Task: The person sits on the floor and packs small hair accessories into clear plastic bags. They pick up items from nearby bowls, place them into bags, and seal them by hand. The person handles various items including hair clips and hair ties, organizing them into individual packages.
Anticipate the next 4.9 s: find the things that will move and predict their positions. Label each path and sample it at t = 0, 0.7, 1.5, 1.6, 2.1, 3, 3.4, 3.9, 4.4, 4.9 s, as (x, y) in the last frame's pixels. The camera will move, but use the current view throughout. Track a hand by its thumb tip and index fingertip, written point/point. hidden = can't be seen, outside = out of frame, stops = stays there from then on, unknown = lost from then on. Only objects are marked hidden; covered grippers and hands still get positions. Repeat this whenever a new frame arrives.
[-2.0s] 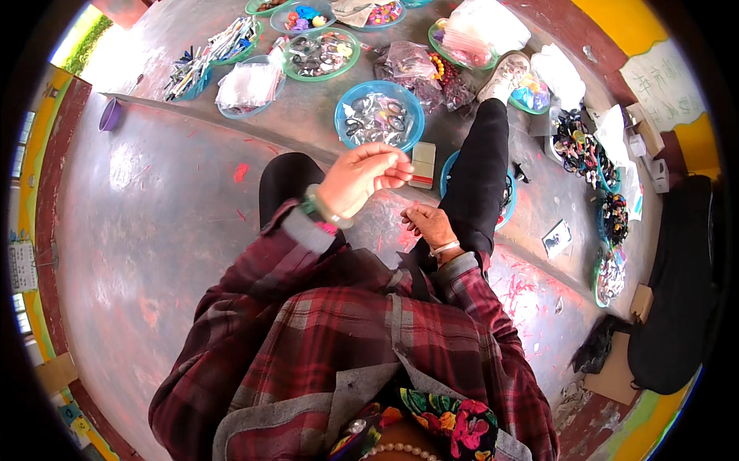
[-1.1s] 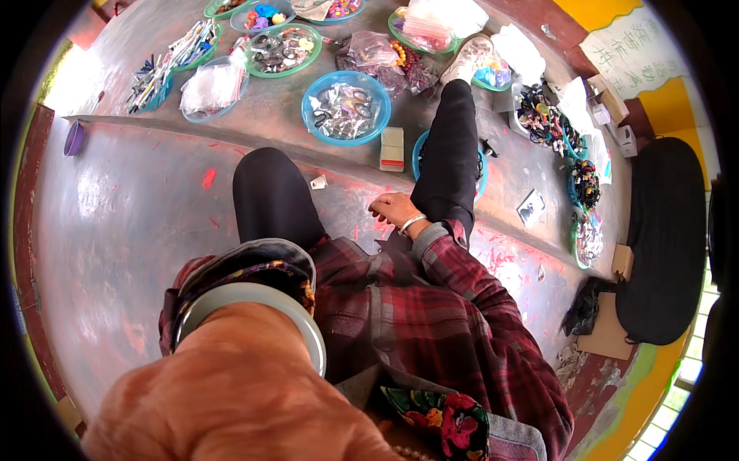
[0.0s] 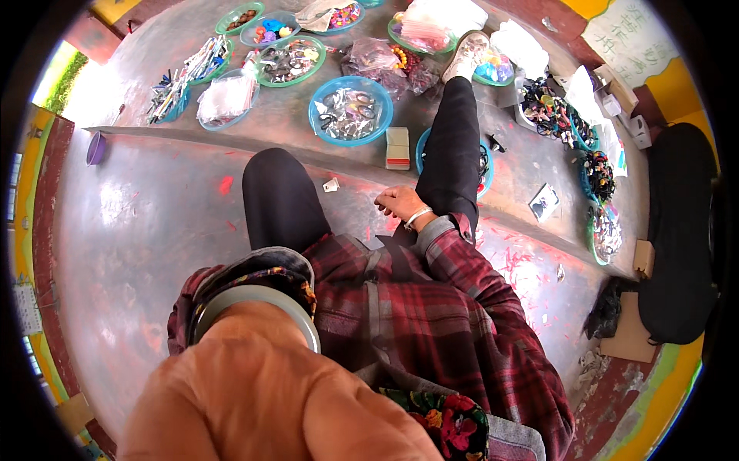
stack of clear plastic bags with red strip: (397, 148) (397, 148) (398, 140) (397, 140) (378, 160) (375, 174) (372, 178) (365, 183) (362, 183) (362, 191)
left hand: outside outside (277, 82)/(292, 80) unknown
right hand: (379, 198)/(379, 206) (379, 197)/(379, 204) (391, 161)/(415, 142) (389, 161)/(413, 142) (386, 157)/(386, 164) (389, 162)/(394, 167) (386, 166)/(391, 170) (381, 175)/(377, 155) (380, 175)/(376, 163) (384, 177)/(383, 173)

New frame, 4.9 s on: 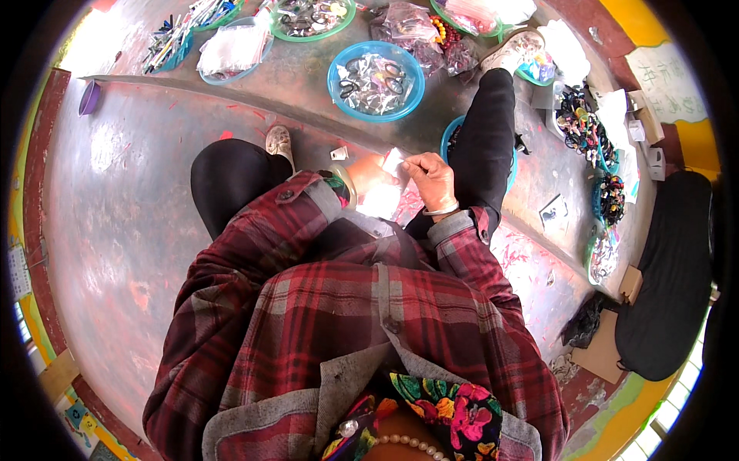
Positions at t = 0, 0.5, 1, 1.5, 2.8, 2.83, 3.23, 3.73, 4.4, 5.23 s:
stack of clear plastic bags with red strip: (385, 184) (387, 178) (389, 184) (391, 186) (390, 178) (390, 178) (394, 172) (392, 168) (426, 125) (427, 124)
single clear plastic bag with red strip: hidden hidden hidden hidden hidden hidden (417, 159) (464, 133) (454, 126) (392, 130)
left hand: (400, 181)/(404, 176) (398, 170)/(406, 160) (403, 177)/(411, 169) (400, 175)/(409, 170) (399, 184)/(407, 167) (399, 185)/(407, 168) (399, 181)/(409, 164) (393, 179)/(402, 166) (413, 143)/(419, 131) (396, 142)/(403, 141)
right hand: (408, 168)/(408, 164) (411, 169)/(413, 167) (408, 169)/(412, 166) (407, 180)/(399, 163) (414, 161)/(412, 156) (415, 161)/(412, 155) (428, 151)/(425, 148) (490, 136)/(484, 137) (479, 132)/(471, 129) (399, 168)/(411, 139)

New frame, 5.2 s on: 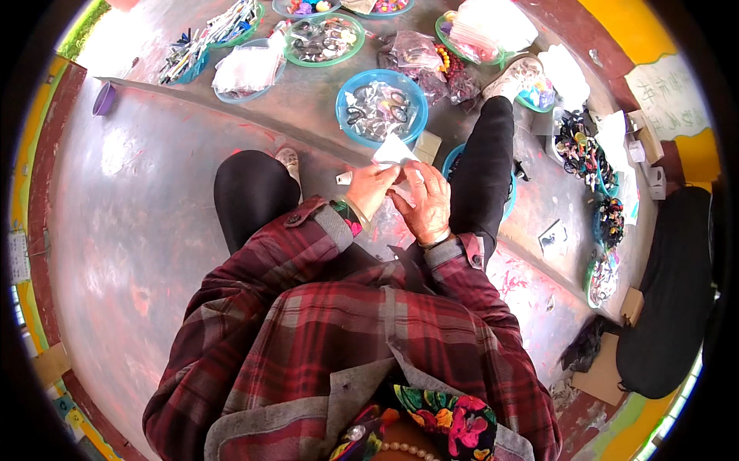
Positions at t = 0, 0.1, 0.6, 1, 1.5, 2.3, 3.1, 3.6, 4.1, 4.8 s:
single clear plastic bag with red strip: (395, 157) (395, 157) (422, 168) (410, 165) (411, 174) (405, 169) (414, 178) (410, 180) (405, 180) (397, 183)
left hand: (398, 168)/(405, 167) (400, 170)/(406, 170) (399, 165)/(402, 164) (397, 172)/(399, 171) (397, 174)/(402, 174) (397, 178)/(399, 180) (403, 182)/(403, 185) (399, 176)/(400, 178) (396, 174)/(400, 174) (398, 174)/(397, 172)
right hand: (400, 193)/(412, 166) (400, 193)/(410, 168) (434, 174)/(426, 171) (420, 182)/(413, 179) (418, 187)/(415, 187) (412, 188)/(410, 185) (415, 188)/(415, 188) (410, 195)/(412, 193) stops

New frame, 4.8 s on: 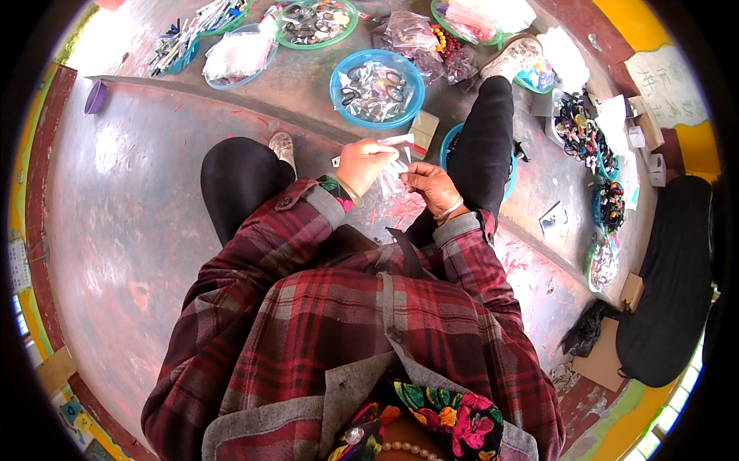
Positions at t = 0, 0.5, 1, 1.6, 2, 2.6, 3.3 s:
single clear plastic bag with red strip: (394, 164) (398, 161) (416, 141) (416, 149) (403, 152) (406, 157) (403, 151)
left hand: (394, 154)/(393, 152) (395, 152)/(394, 151) (398, 161)/(396, 164) (402, 161)/(405, 161) (400, 160)/(401, 163) (396, 155)/(400, 158) (411, 168)/(411, 163)
right hand: (405, 177)/(403, 175) (408, 170)/(407, 171) (412, 164)/(410, 164) (409, 174)/(411, 172) (406, 177)/(407, 174) (413, 168)/(411, 166) (418, 167)/(423, 170)

